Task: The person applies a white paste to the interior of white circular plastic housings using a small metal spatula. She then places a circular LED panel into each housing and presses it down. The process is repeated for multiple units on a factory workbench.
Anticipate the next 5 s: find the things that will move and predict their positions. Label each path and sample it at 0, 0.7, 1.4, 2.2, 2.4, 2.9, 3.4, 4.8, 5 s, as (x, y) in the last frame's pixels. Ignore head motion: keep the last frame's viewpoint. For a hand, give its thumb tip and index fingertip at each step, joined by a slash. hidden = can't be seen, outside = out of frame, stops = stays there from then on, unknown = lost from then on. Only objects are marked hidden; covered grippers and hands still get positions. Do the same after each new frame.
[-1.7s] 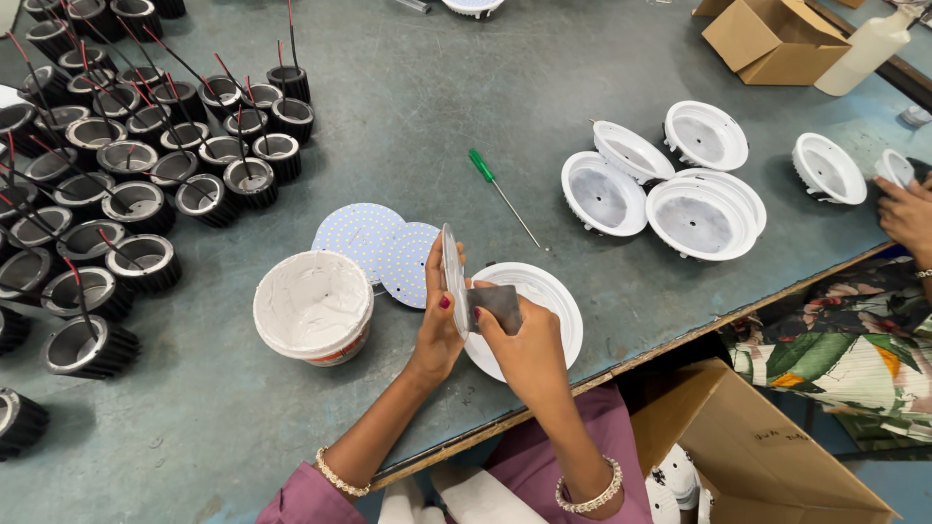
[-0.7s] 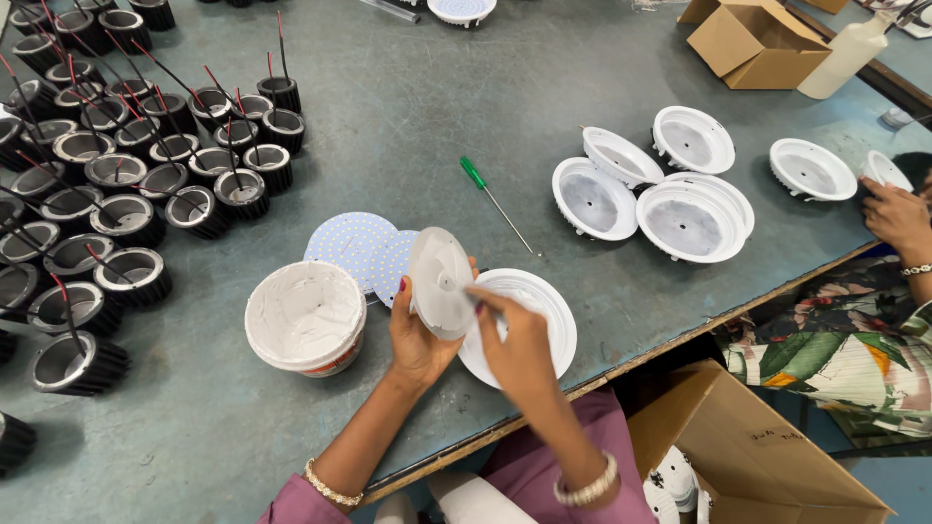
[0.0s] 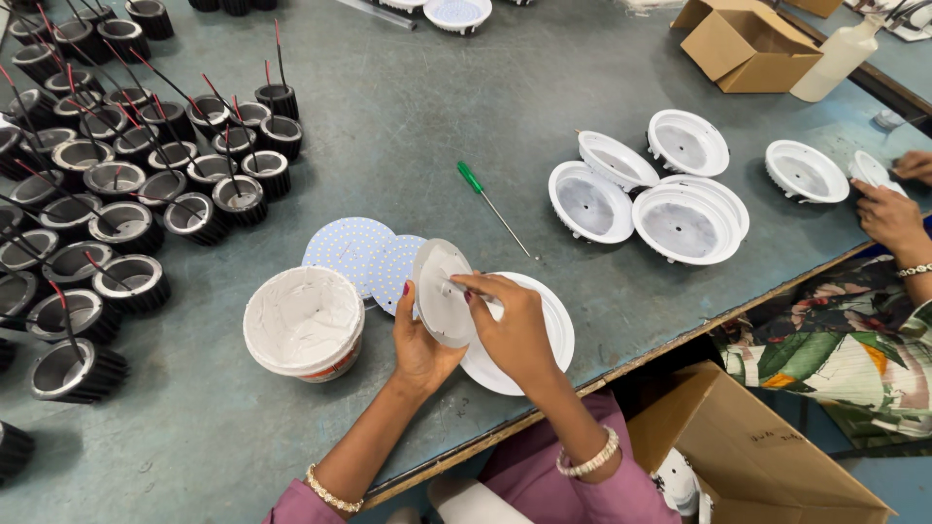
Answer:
small metal spatula: (460, 288) (478, 262) (478, 259) (451, 323) (468, 350) (483, 366) (636, 287) (613, 297) (606, 304)
round LED panel: (444, 293) (455, 300) (460, 301) (457, 301) (455, 303) (451, 305) (512, 315) (468, 133) (524, 85)
white circular plastic housing: (514, 332) (514, 332) (514, 332) (514, 332) (514, 332) (514, 332) (514, 332) (528, 126) (603, 79)
left hand: (403, 284)/(458, 268) (418, 290)/(468, 272) (420, 291)/(472, 278) (414, 284)/(476, 279) (406, 280)/(474, 274) (399, 283)/(473, 271) (530, 358)/(524, 291) (462, 125)/(459, 133) (535, 85)/(519, 83)
right hand: (474, 302)/(457, 280) (472, 262)/(469, 252) (486, 270)/(480, 250) (478, 344)/(449, 313) (501, 368)/(466, 347) (516, 394)/(483, 357) (635, 293)/(636, 277) (619, 307)/(612, 292) (611, 315)/(610, 296)

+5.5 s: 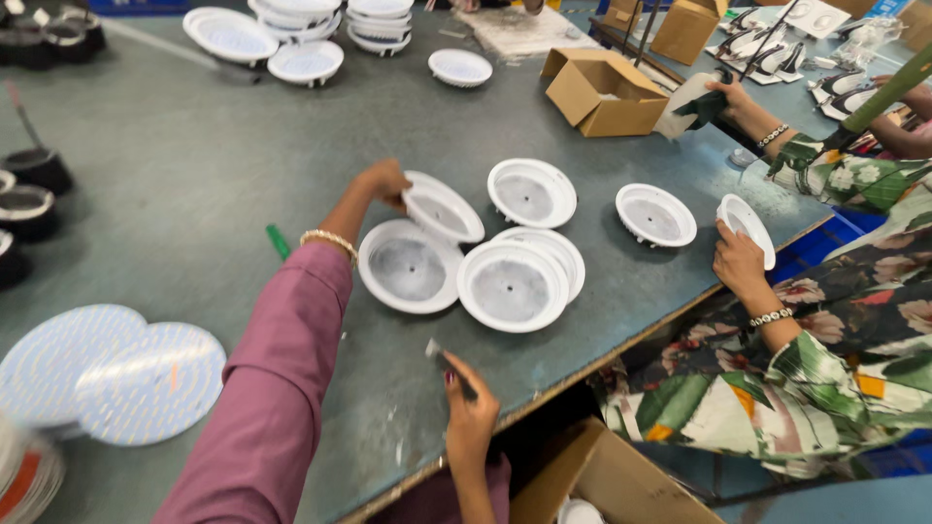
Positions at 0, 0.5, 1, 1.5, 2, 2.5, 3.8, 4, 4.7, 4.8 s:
small metal spatula: (449, 367) (442, 351) outside outside outside outside (282, 380) (295, 420) (297, 444) (340, 415)
white circular plastic housing: (441, 207) (279, 374) (252, 480) (217, 488) (209, 479) (207, 480) (215, 445) (224, 442) (215, 447) (205, 450)
left hand: (416, 188)/(407, 195) (241, 359)/(239, 355) (241, 414)/(255, 397) (226, 416)/(241, 424) (228, 420)/(235, 431) (222, 417)/(241, 405) (216, 405)/(215, 416) (220, 401)/(225, 419) (222, 401)/(221, 425) (220, 404)/(216, 428)
right hand: (448, 374)/(448, 356) (440, 354)/(447, 337) outside outside outside outside (301, 386)/(290, 366) (304, 430)/(281, 403) (312, 458)/(309, 433) (333, 414)/(345, 410)

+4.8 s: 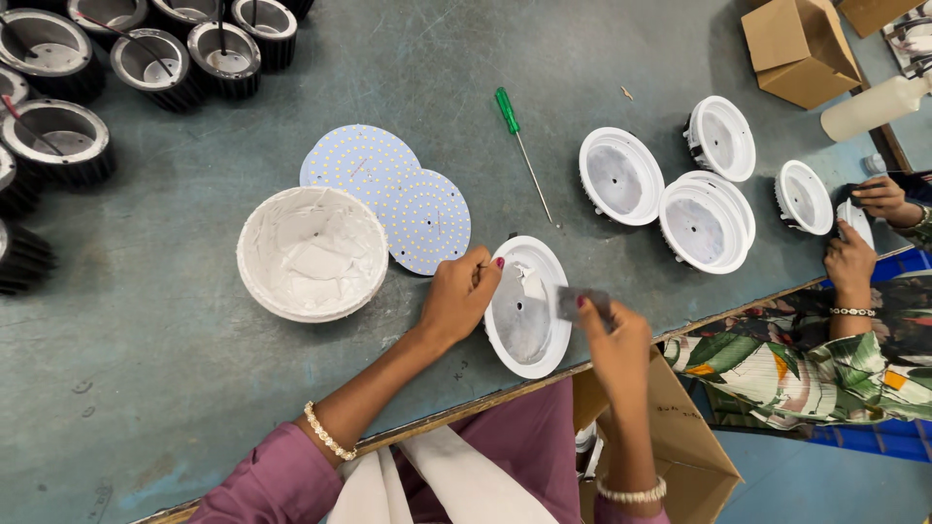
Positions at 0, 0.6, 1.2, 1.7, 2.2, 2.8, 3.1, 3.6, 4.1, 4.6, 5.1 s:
small metal spatula: (581, 304) (548, 270) (523, 349) (564, 320) (543, 343) (557, 280) (550, 321) (540, 269) (540, 277) (546, 340) (537, 357)
right hand: (581, 303)/(579, 301) (543, 272)/(549, 279) (539, 358)/(502, 335) (590, 339)/(563, 315) (546, 347)/(538, 324) (553, 286)/(551, 268) (552, 331)/(552, 313) (526, 272)/(535, 277) (532, 283)/(531, 270) (559, 346)/(527, 326) (550, 363)/(520, 345)

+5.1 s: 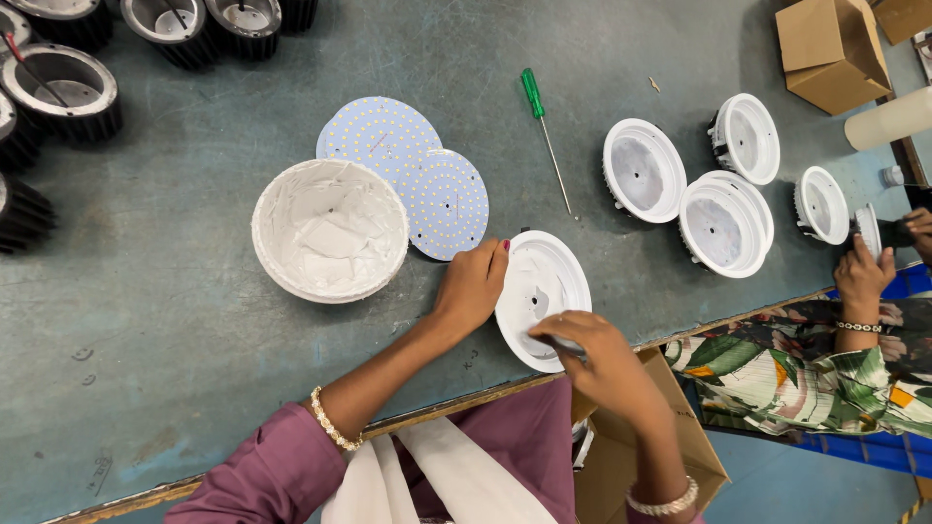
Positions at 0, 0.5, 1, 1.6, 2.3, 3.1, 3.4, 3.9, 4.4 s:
small metal spatula: (550, 344) (566, 327) (576, 304) (561, 293) (570, 316) (566, 287) (549, 344) (607, 318) (636, 310)
white circular plastic housing: (542, 300) (541, 299) (544, 296) (546, 296) (546, 295) (544, 299) (545, 301) (541, 322) (541, 322)
round LED panel: (443, 204) (443, 204) (443, 204) (443, 204) (443, 204) (443, 204) (443, 204) (444, 196) (475, 185)
left hand: (505, 244)/(497, 263) (503, 244)/(496, 264) (503, 244)/(496, 263) (505, 246)/(497, 263) (504, 245)/(495, 265) (503, 248)/(494, 265) (503, 248)/(492, 262) (461, 250)/(467, 199) (503, 226)/(503, 197)
right hand: (563, 351)/(534, 330) (566, 340)/(547, 318) (580, 317)/(566, 290) (563, 315)/(565, 287) (592, 333)/(566, 307) (568, 298)/(553, 264) (562, 357)/(545, 331) (604, 327)/(604, 310) (634, 320)/(634, 308)

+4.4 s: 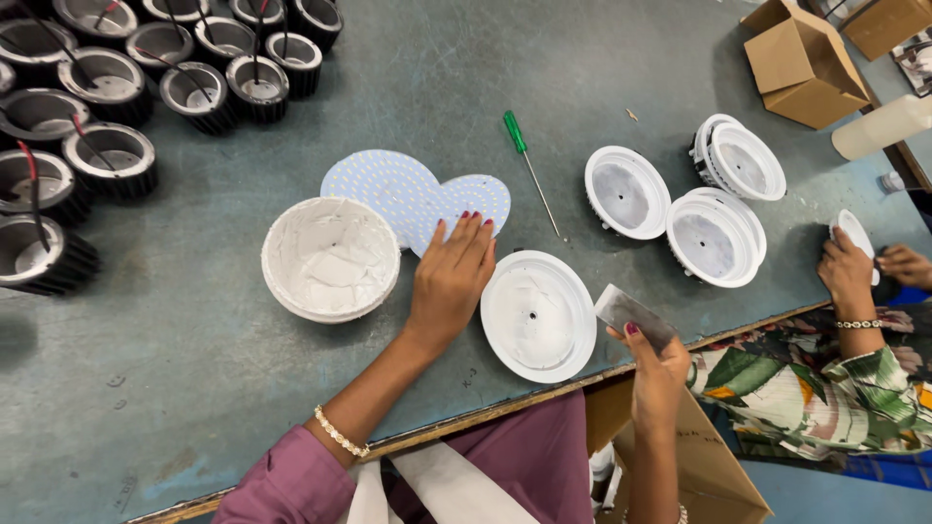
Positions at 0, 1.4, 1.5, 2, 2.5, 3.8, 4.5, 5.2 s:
small metal spatula: (632, 319) (409, 204) (355, 230) (321, 266) (343, 256) (491, 253) (563, 268) (564, 289)
round LED panel: (462, 215) (513, 275) (514, 278) (519, 275) (514, 279) (482, 279) (507, 294) (511, 287)
left hand: (491, 249)/(488, 224) (434, 236)/(507, 235) (438, 238)/(509, 236) (437, 241)/(520, 251) (442, 243)/(515, 246) (433, 247)/(503, 245) (491, 287)/(520, 244) (496, 292)/(522, 238)
right hand: (631, 328)/(630, 316) (424, 207)/(417, 189) (362, 232)/(356, 209) (333, 263)/(333, 259) (345, 255)/(336, 237) (503, 309)/(494, 267) (576, 280)/(573, 261) (558, 288)/(561, 273)

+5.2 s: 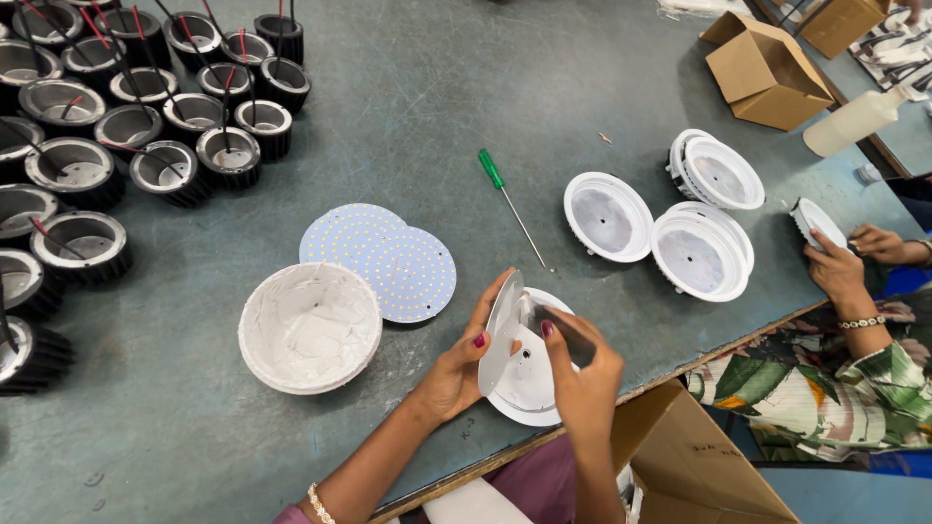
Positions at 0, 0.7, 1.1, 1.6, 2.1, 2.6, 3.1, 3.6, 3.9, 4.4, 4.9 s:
small metal spatula: (553, 326) (559, 328) (555, 313) (520, 326) (517, 317) (506, 341) (504, 362) (505, 378) (526, 346) (513, 388) (509, 349)
round LED panel: (499, 332) (516, 332) (509, 331) (506, 334) (502, 337) (495, 335) (485, 326) (485, 328) (490, 331) (482, 328) (481, 324)
left hand: (483, 343)/(506, 278) (520, 363)/(528, 284) (493, 333)/(511, 278) (484, 320)/(515, 293) (474, 314)/(517, 319) (453, 299)/(523, 311) (434, 287)/(511, 297) (439, 287)/(512, 301) (442, 290)/(513, 299) (431, 287)/(508, 295) (439, 292)/(503, 291)
right hand: (548, 326)/(549, 310) (553, 320)/(552, 306) (546, 312)/(551, 295) (520, 348)/(522, 322) (525, 332)/(520, 306) (518, 361)/(504, 334) (525, 389)/(500, 361) (506, 385)/(490, 364) (532, 356)/(513, 337) (538, 398)/(506, 373) (518, 367)/(506, 335)

